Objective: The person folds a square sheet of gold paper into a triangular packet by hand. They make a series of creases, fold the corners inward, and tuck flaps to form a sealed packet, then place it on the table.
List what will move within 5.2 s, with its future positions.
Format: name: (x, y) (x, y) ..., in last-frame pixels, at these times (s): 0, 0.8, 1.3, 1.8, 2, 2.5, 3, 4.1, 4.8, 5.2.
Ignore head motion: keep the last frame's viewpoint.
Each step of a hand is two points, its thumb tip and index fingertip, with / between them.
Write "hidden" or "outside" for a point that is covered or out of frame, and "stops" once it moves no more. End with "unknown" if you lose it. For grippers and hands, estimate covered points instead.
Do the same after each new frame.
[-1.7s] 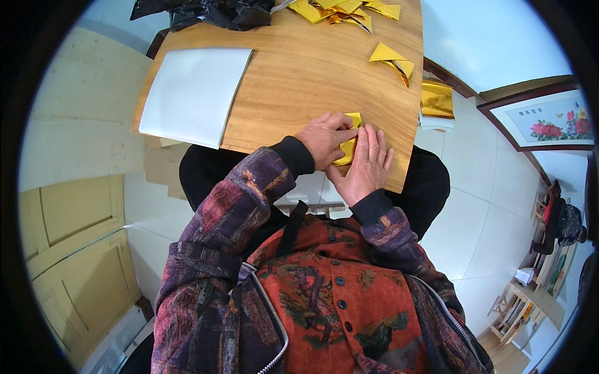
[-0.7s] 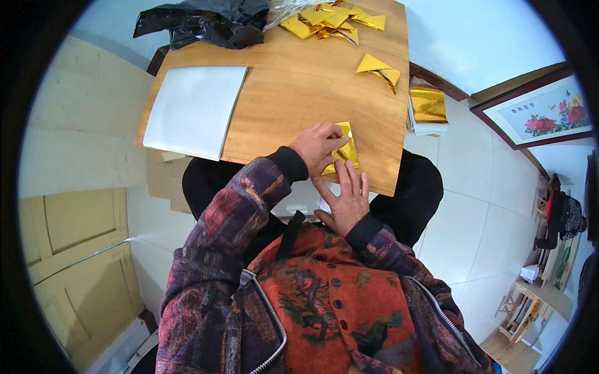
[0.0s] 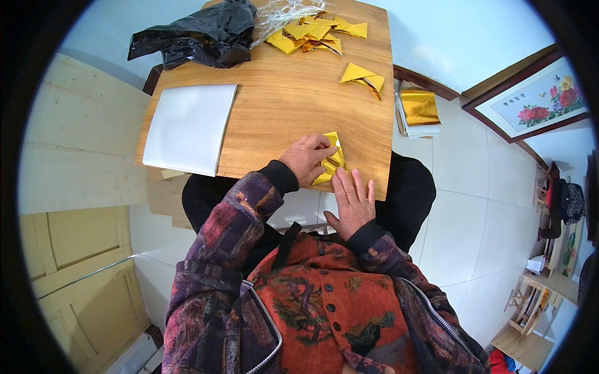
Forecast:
folded gold paper packet: (331, 158) (333, 158) (332, 159) (333, 157) (331, 157) (316, 169) (343, 153) (371, 175) (351, 228) (348, 226)
left hand: (320, 168)/(335, 149) (325, 174)/(340, 149) (326, 175)/(340, 152) (325, 169)/(339, 146) (323, 169)/(333, 143) (304, 170)/(310, 146) (302, 158)/(317, 159) (337, 211)/(336, 204) (322, 203)/(328, 192) (322, 202)/(328, 189)
right hand: (328, 214)/(334, 177) (342, 213)/(345, 177) (331, 217)/(337, 176) (342, 179)/(353, 157) (337, 175)/(345, 153) (334, 179)/(334, 164) (355, 170)/(347, 154) (371, 186)/(370, 164) (340, 211)/(356, 206) (339, 207)/(354, 206)

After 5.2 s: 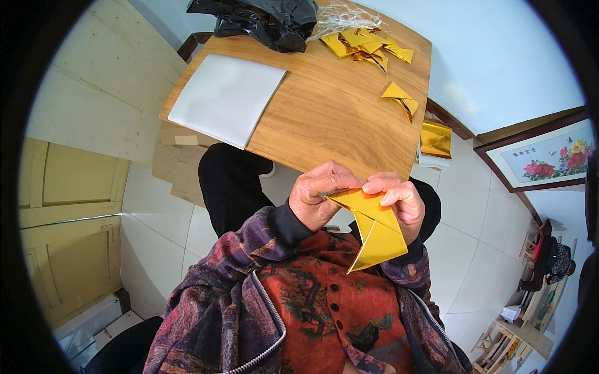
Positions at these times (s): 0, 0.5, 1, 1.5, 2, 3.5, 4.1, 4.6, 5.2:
folded gold paper packet: (373, 223) (373, 163) (352, 180) (364, 195) (362, 194) (348, 177) (345, 159) stops
left hand: (350, 197)/(362, 185) (349, 202)/(355, 166) (341, 183)/(348, 170) (350, 174)/(356, 166) (346, 173)/(352, 168) (336, 178)/(335, 159) (326, 160)/(327, 147) (336, 177)/(345, 141) (340, 179)/(344, 144)
right hand: (369, 203)/(383, 204) (374, 185)/(375, 174) (363, 199)/(363, 183) (366, 199)/(348, 197) (360, 208)/(347, 197) (375, 187)/(374, 180) (386, 161)/(387, 153) (328, 196)/(356, 151) (326, 205)/(349, 160)

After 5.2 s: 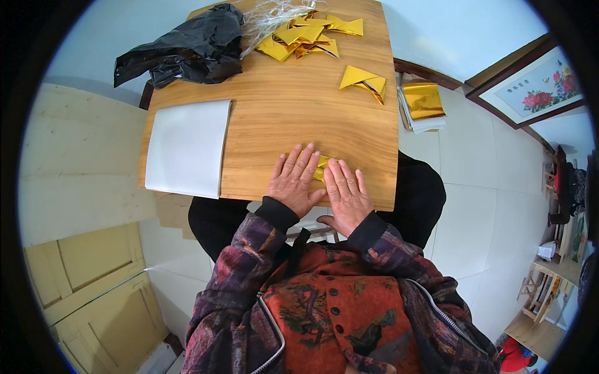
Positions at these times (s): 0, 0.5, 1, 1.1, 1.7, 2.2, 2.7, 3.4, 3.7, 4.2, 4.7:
left hand: (325, 190)/(317, 153) (324, 193)/(328, 161) unknown
right hand: (321, 219)/(327, 169) (336, 213)/(332, 171) (331, 222)/(328, 175) (329, 221)/(325, 175) (337, 223)/(330, 184) (342, 225)/(339, 188) (343, 226)/(340, 188) (328, 211)/(327, 168) (331, 209)/(331, 166) (333, 200)/(330, 165) (330, 206)/(328, 165)

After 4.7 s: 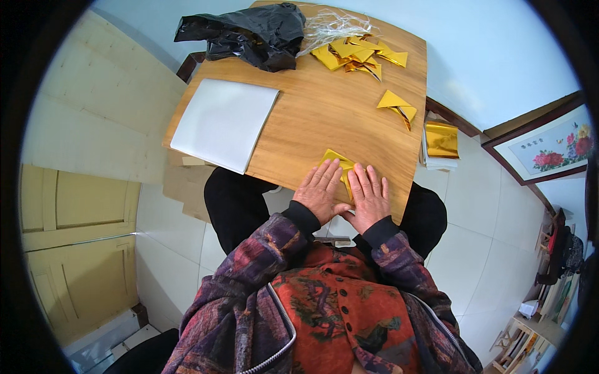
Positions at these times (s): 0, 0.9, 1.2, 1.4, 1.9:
left hand: (348, 209)/(338, 168) (350, 200)/(345, 161) (336, 195)/(332, 159) (322, 190)/(321, 157) (322, 205)/(322, 167)

